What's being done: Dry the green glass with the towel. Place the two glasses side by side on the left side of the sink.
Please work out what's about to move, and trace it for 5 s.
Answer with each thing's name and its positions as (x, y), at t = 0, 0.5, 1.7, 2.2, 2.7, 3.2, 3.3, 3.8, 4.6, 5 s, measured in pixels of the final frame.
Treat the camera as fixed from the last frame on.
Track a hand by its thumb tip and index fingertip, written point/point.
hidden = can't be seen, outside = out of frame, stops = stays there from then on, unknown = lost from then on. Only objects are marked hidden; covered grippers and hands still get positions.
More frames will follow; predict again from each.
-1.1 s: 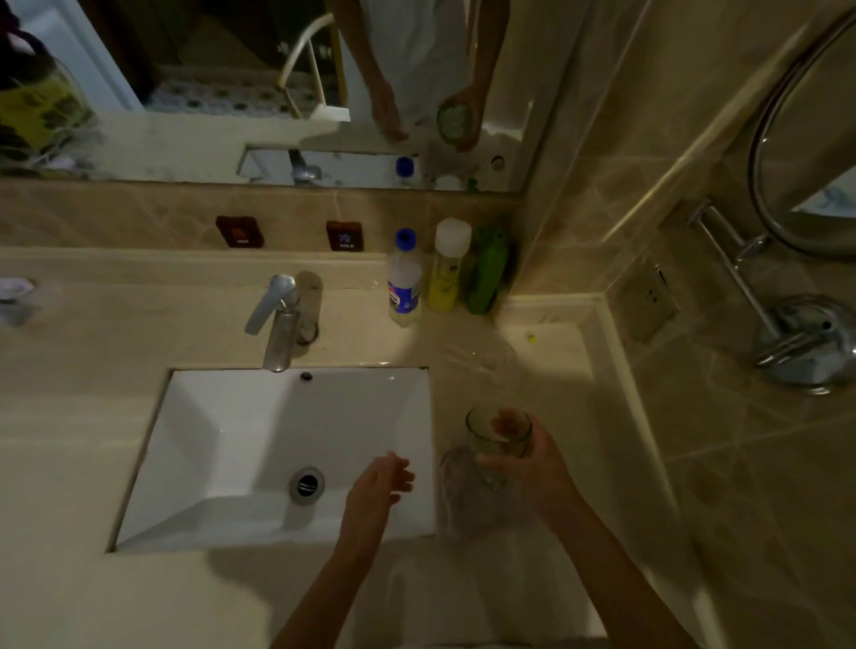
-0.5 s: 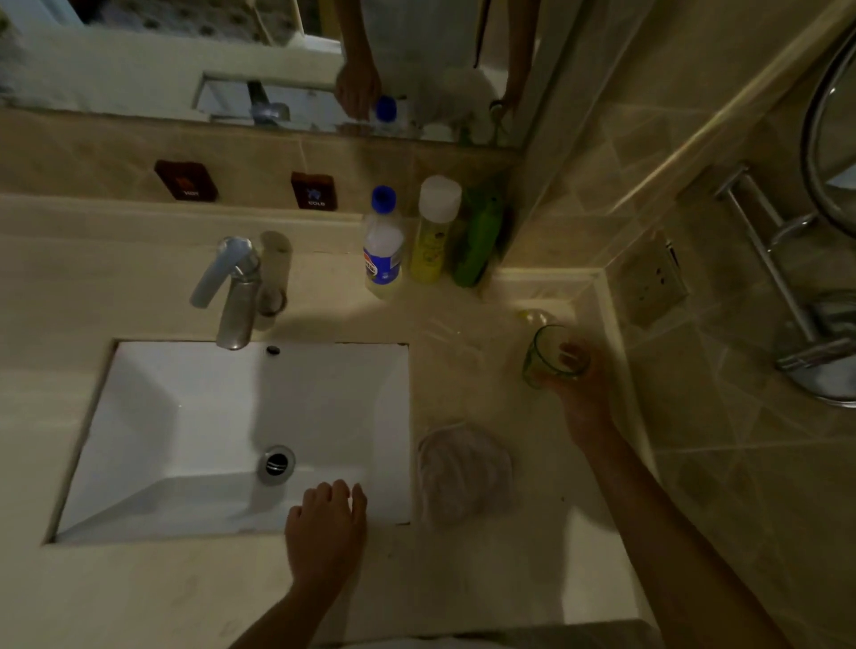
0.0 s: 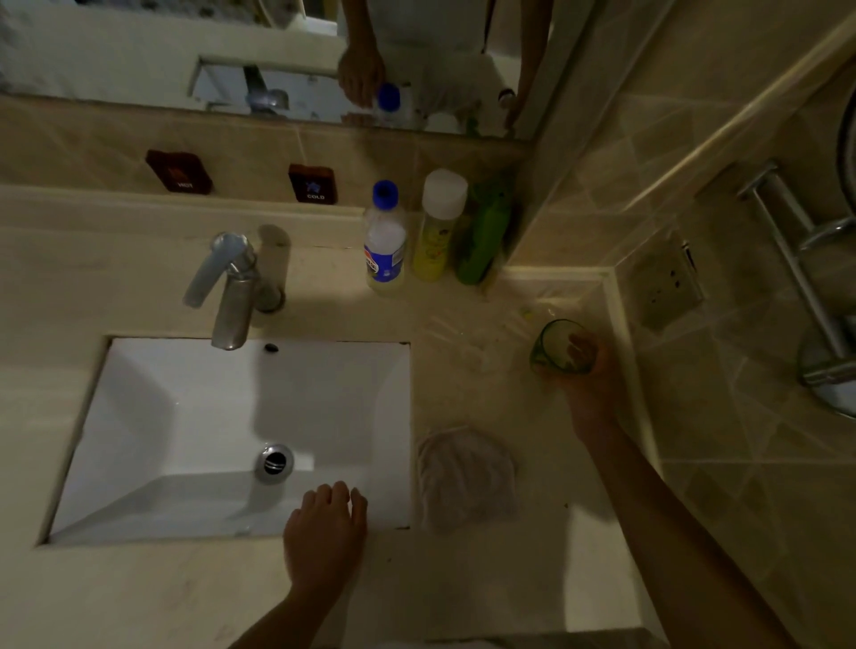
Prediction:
green glass: (562, 349) (562, 355) (565, 357) (583, 340) (550, 375) (287, 370) (210, 369) outside (51, 256) (50, 261)
clear glass: (477, 344) (477, 344) (491, 346) (484, 321) (374, 366) (37, 429) outside outside outside outside
left hand: (356, 499)/(348, 520) (351, 499)/(350, 521) (495, 385)/(475, 325) (496, 361)/(468, 301) (411, 412)/(364, 326) (129, 465)/(66, 382) (52, 463)/outside outside outside outside
right hand: (536, 374)/(579, 341) (537, 382)/(579, 344) (542, 385)/(578, 343) (560, 368)/(586, 324) (520, 428)/(552, 339) (250, 442)/(294, 335) (168, 441)/(225, 331) outside (22, 296)/(65, 240) (30, 303)/(56, 244)

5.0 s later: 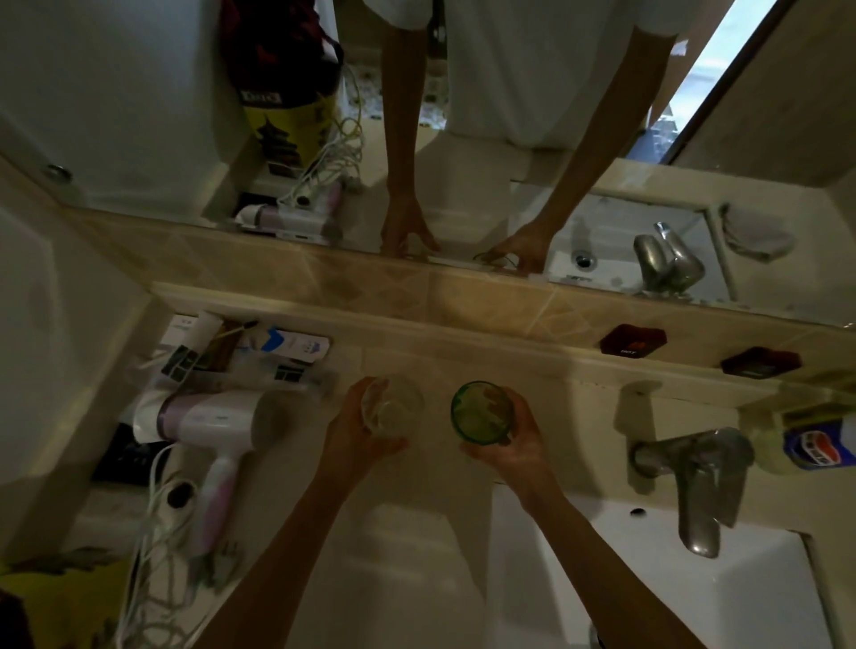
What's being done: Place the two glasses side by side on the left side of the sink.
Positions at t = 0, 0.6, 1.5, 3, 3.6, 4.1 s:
green glass: (481, 412) (480, 412) (486, 411) (528, 412) stops
left hand: (410, 449)/(382, 383) (401, 444)/(387, 384) (420, 436)/(387, 388) stops
right hand: (460, 455)/(489, 395) (466, 454)/(488, 392) (458, 447)/(502, 399) (494, 438)/(548, 397) (498, 444)/(554, 405) (501, 444)/(549, 409)

